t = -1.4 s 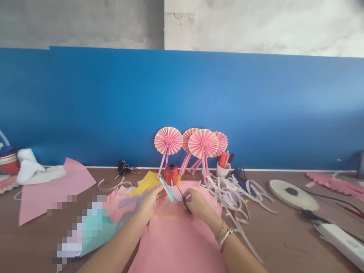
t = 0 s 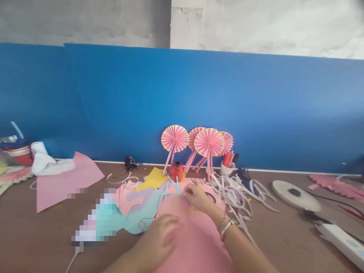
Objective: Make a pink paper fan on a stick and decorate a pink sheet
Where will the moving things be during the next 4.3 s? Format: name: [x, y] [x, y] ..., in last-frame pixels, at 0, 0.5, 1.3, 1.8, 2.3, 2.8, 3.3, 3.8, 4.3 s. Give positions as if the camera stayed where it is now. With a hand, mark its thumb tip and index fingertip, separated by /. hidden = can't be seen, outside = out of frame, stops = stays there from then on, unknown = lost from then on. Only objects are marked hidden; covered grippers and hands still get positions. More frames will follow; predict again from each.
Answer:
light blue paper strip: [179, 191] [169, 210] [172, 213] [172, 214] [171, 213] [172, 214] [171, 213] [172, 214] [177, 213]
left hand: [173, 235]/[181, 225] [161, 200]/[160, 209] [160, 210]/[161, 217] [159, 211]/[160, 217] [159, 211]/[159, 217] [158, 211]/[160, 216] [158, 212]/[159, 215] [151, 212]/[158, 210] [177, 236]/[185, 223]
right hand: [188, 196]/[185, 198] [183, 213]/[181, 216] [185, 209]/[182, 208] [185, 211]/[182, 210] [185, 210]/[182, 210] [185, 211]/[182, 210] [185, 211]/[182, 211] [190, 213]/[183, 207] [193, 204]/[188, 201]

